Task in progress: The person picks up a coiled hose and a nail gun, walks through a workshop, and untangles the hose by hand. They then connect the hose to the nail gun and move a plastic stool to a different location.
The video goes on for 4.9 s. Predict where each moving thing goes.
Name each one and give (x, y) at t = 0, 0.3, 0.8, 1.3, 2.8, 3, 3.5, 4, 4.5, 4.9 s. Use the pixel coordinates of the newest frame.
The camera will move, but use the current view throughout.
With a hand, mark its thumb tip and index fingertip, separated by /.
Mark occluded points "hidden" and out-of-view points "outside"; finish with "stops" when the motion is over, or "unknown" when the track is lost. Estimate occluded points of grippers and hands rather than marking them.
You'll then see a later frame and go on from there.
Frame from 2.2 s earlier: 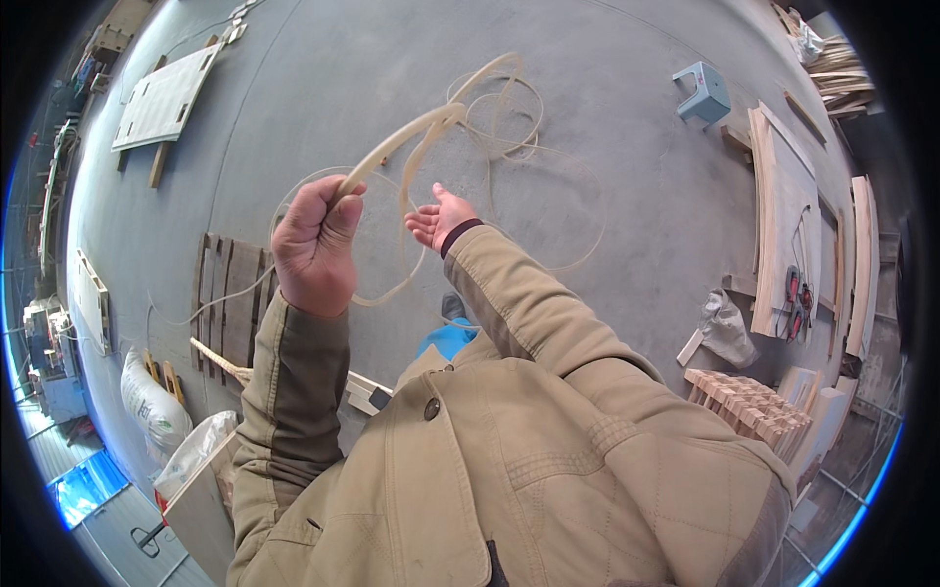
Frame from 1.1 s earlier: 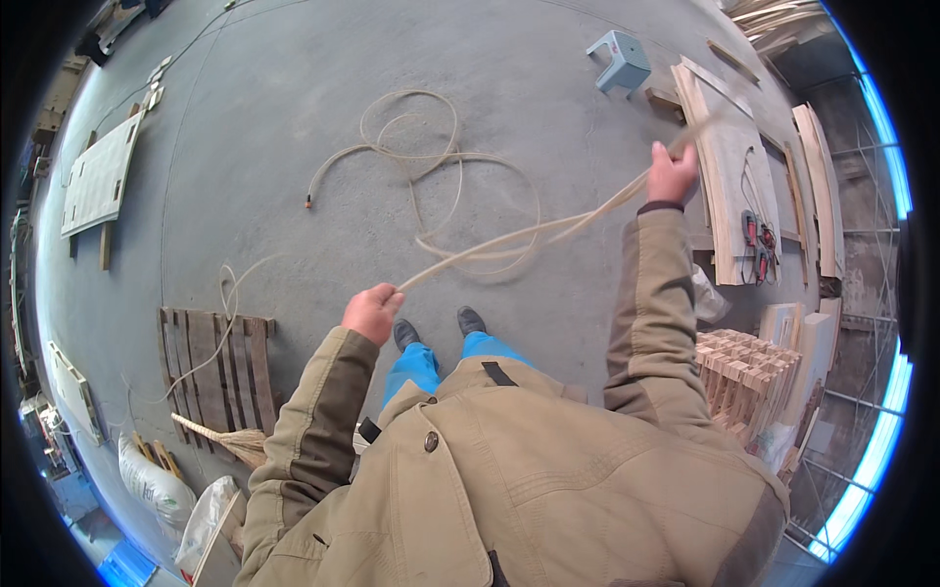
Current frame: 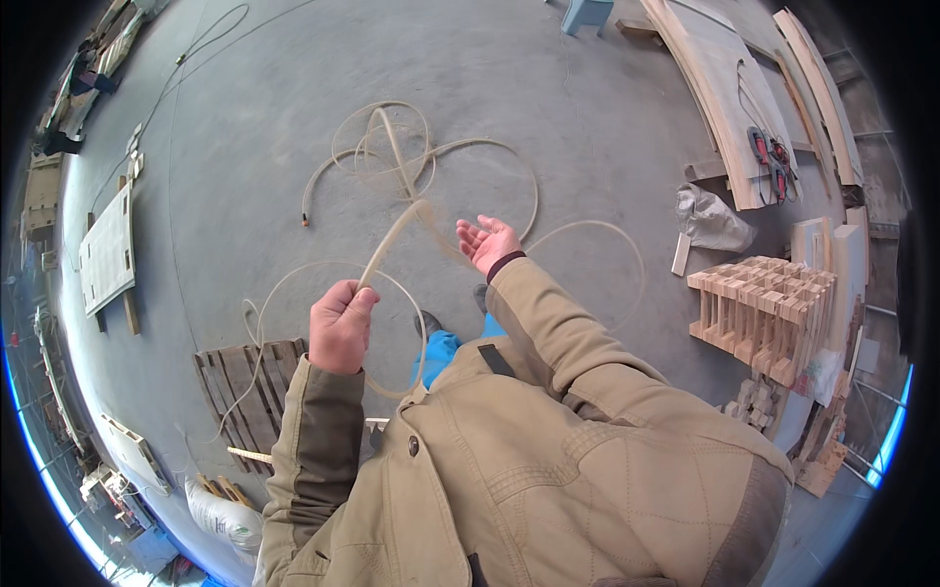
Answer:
translucent beige air hose: (416, 208) (406, 211) (374, 182) (501, 184) (364, 232) (373, 257) (247, 192) (213, 313) (254, 369) (240, 412)
left hand: (367, 290)/(376, 298) (358, 288)/(368, 299) (330, 310)/(342, 320) (341, 297)/(343, 307) (189, 210)/(211, 190) (98, 269)/(110, 244) (87, 303)/(92, 292) (112, 338)/(118, 308) (218, 420)/(209, 399) (209, 453)/(209, 438)
right hand: (481, 217)/(471, 222) (436, 251)/(426, 249) (376, 177)/(366, 171) (478, 234)/(480, 238) (538, 266)/(542, 258) (626, 263)/(627, 260) (650, 295)/(652, 293) (523, 212)/(516, 194) (317, 353)/(293, 334) (348, 390)/(333, 361)

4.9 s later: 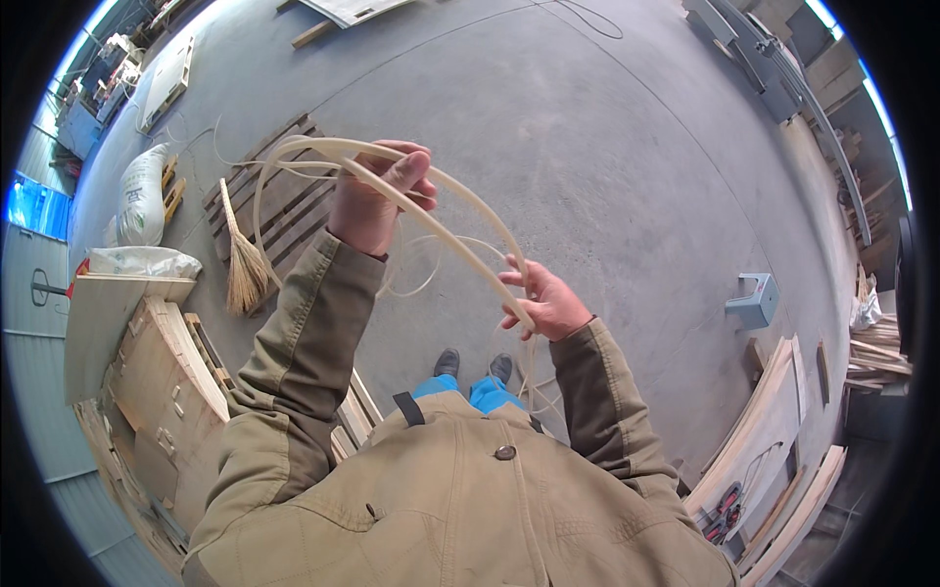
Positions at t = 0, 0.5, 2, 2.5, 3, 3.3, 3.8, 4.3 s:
translucent beige air hose: (455, 188) (433, 232) (531, 329) (479, 267) (522, 326) (613, 306) (627, 312) (599, 290)
left hand: (420, 157)/(424, 153) (387, 284)/(408, 250) (543, 206)/(547, 231) unknown
right hand: (512, 293)/(512, 267) (495, 274)/(506, 288) (617, 265)/(578, 209) (620, 378)/(623, 375) (669, 362)/(661, 367) (729, 279)/(707, 290) (808, 253)/(798, 265) (872, 371)/(864, 371)

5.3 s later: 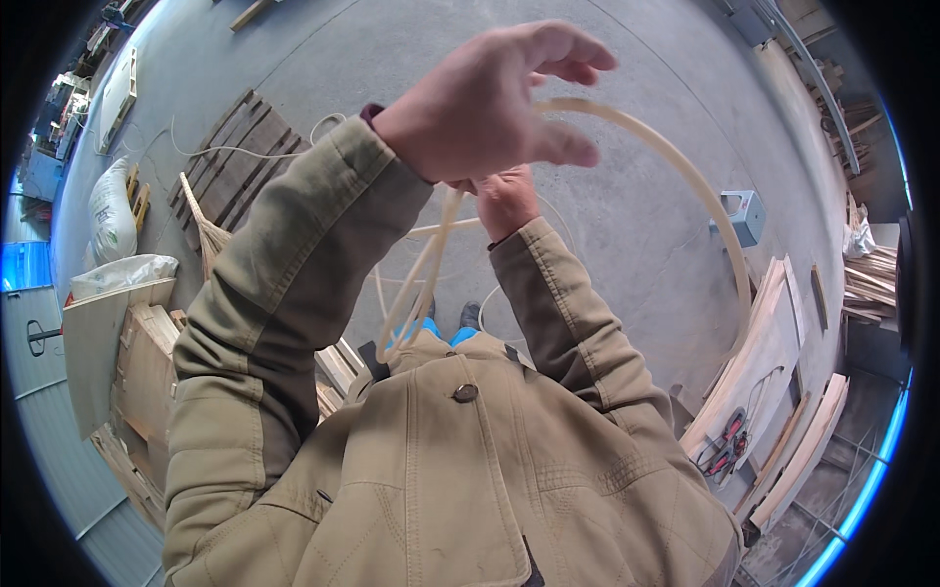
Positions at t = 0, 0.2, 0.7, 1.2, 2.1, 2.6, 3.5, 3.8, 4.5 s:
translucent beige air hose: (445, 220) (468, 205) (475, 204) (528, 202) (497, 273) (591, 172) (469, 243) (469, 190) (423, 191)
left hand: (583, 152)/(591, 73) (496, 191)/(498, 138) (409, 217)/(416, 203) (325, 279)/(313, 248) (404, 232)/(383, 243) (531, 150)/(499, 137) (400, 259)/(372, 267) (417, 145)/(383, 143) (287, 128)/(267, 136)
right hand: (468, 147)/(456, 155) (512, 145)/(494, 149) (617, 144)/(606, 142) (797, 192)/(778, 179) (824, 274)/(815, 263) (665, 214)/(625, 185) (785, 285)/(785, 282) (659, 224)/(670, 209) (793, 294)/(783, 298)

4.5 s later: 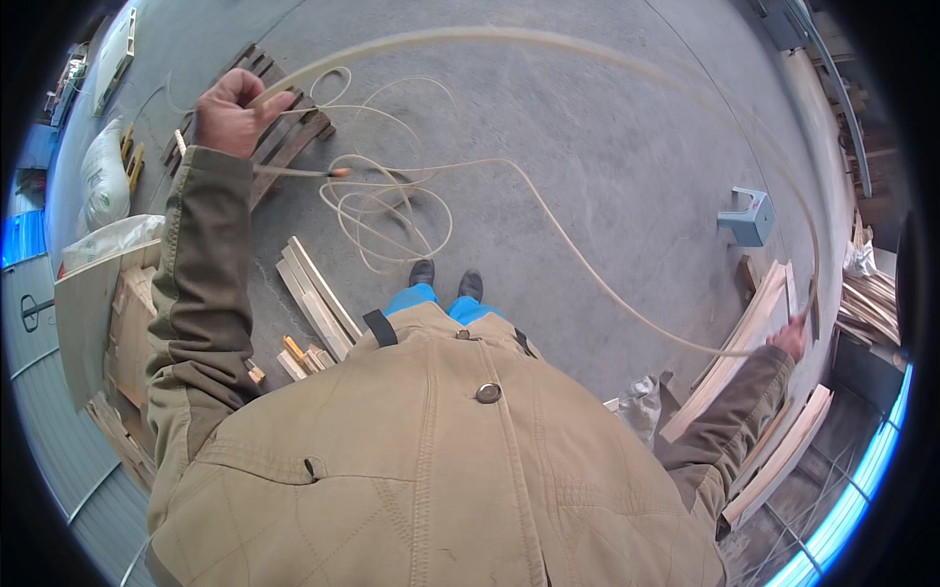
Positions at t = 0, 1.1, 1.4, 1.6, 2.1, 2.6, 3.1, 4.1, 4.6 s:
translucent beige air hose: (441, 167) (326, 231) (303, 253) (287, 284) (329, 304) (332, 375) (345, 393) (360, 481) (348, 492)
left hand: (287, 92)/(264, 101) (439, 313)/(441, 306) (430, 341)/(423, 334) (441, 345)/(432, 341) (419, 409)/(409, 401) (432, 452)/(428, 449) (487, 463)/(489, 462) (500, 499)/(502, 498) (473, 527)/(474, 526)
right hand: (799, 315)/(788, 316) (522, 226)/(518, 218) (392, 259)/(386, 282) (365, 283)/(366, 286) (388, 297)/(383, 290) (348, 365)/(347, 352) (302, 406)/(311, 394) (383, 489)/(385, 478) (398, 507)/(403, 500)

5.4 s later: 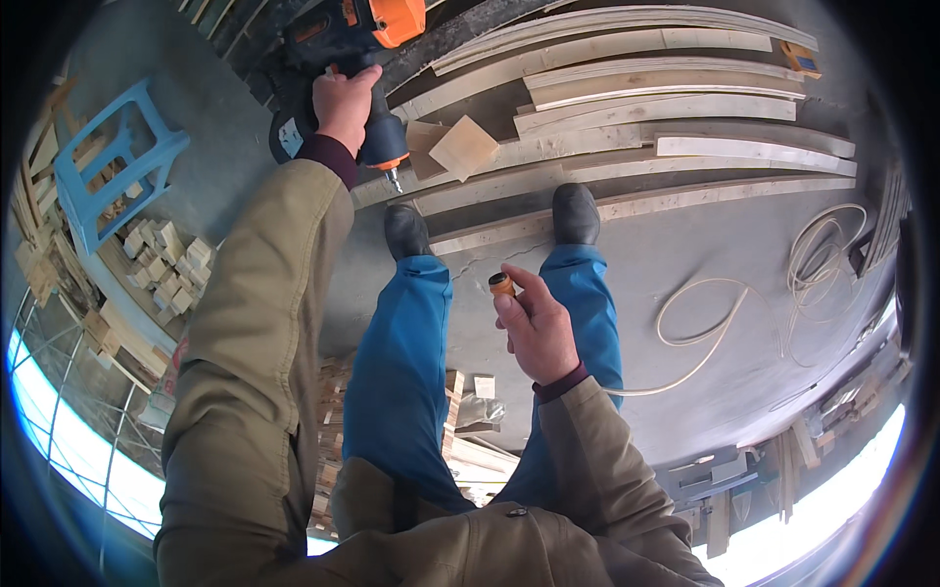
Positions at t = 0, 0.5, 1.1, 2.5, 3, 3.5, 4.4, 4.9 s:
translucent beige air hose: (727, 323) (719, 317) (702, 308) (709, 315) (712, 323) (706, 326) (705, 270) (708, 263)
black and orange nail gun: (350, 66) (347, 77) (358, 154) (376, 184) (370, 197) (375, 214) (266, 107) (312, 50)
left hand: (381, 67)/(369, 73) (375, 68)/(370, 75) (378, 117)/(376, 123) (389, 162)/(395, 174) (377, 174)/(383, 179) (384, 189)/(395, 202) (316, 122)/(310, 125) (362, 55)/(333, 63)
right hand: (502, 303)/(505, 277) (474, 272)/(478, 252) (441, 291)/(440, 267) (444, 324)/(462, 311) (435, 333)/(469, 305) (428, 345)/(464, 319) (453, 281)/(486, 225) (477, 280)/(502, 241)

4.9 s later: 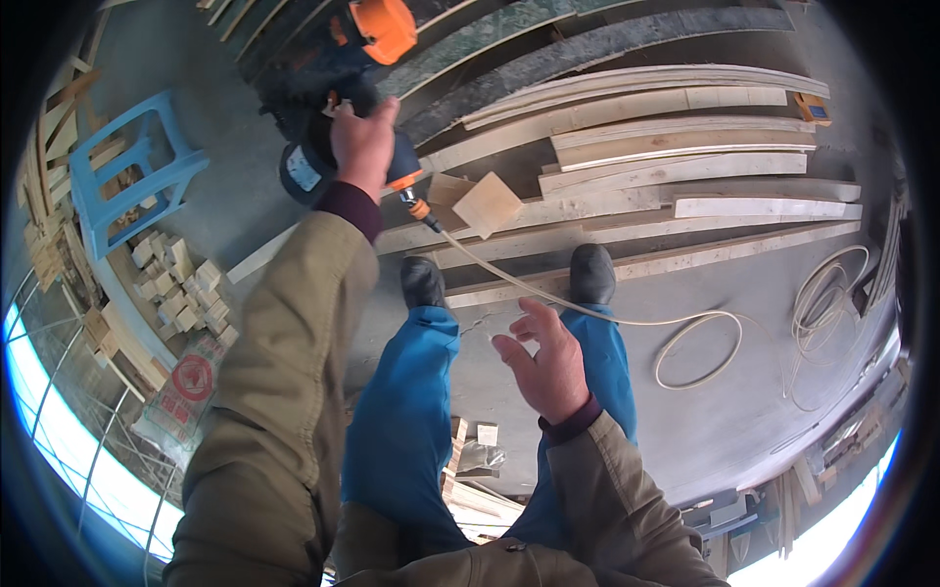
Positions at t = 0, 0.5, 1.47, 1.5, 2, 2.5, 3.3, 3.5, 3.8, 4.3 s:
left hand: (395, 102)/(363, 106) (373, 400)/(364, 388) (435, 513)/(424, 488) (431, 513)/(421, 489) (407, 491)/(402, 480) (405, 484)/(406, 484) (574, 497)/(579, 482) (651, 476)/(660, 453) (715, 471)/(724, 450) (745, 497)/(754, 483)
right hand: (499, 344)/(526, 308) (574, 445)/(592, 419) (739, 471)/(738, 472) (729, 480)/(731, 477) (623, 564)/(643, 540) (625, 550)/(646, 525) (651, 491)/(646, 487) (622, 512)/(616, 508) (598, 521)/(592, 516) (680, 521)/(675, 516)

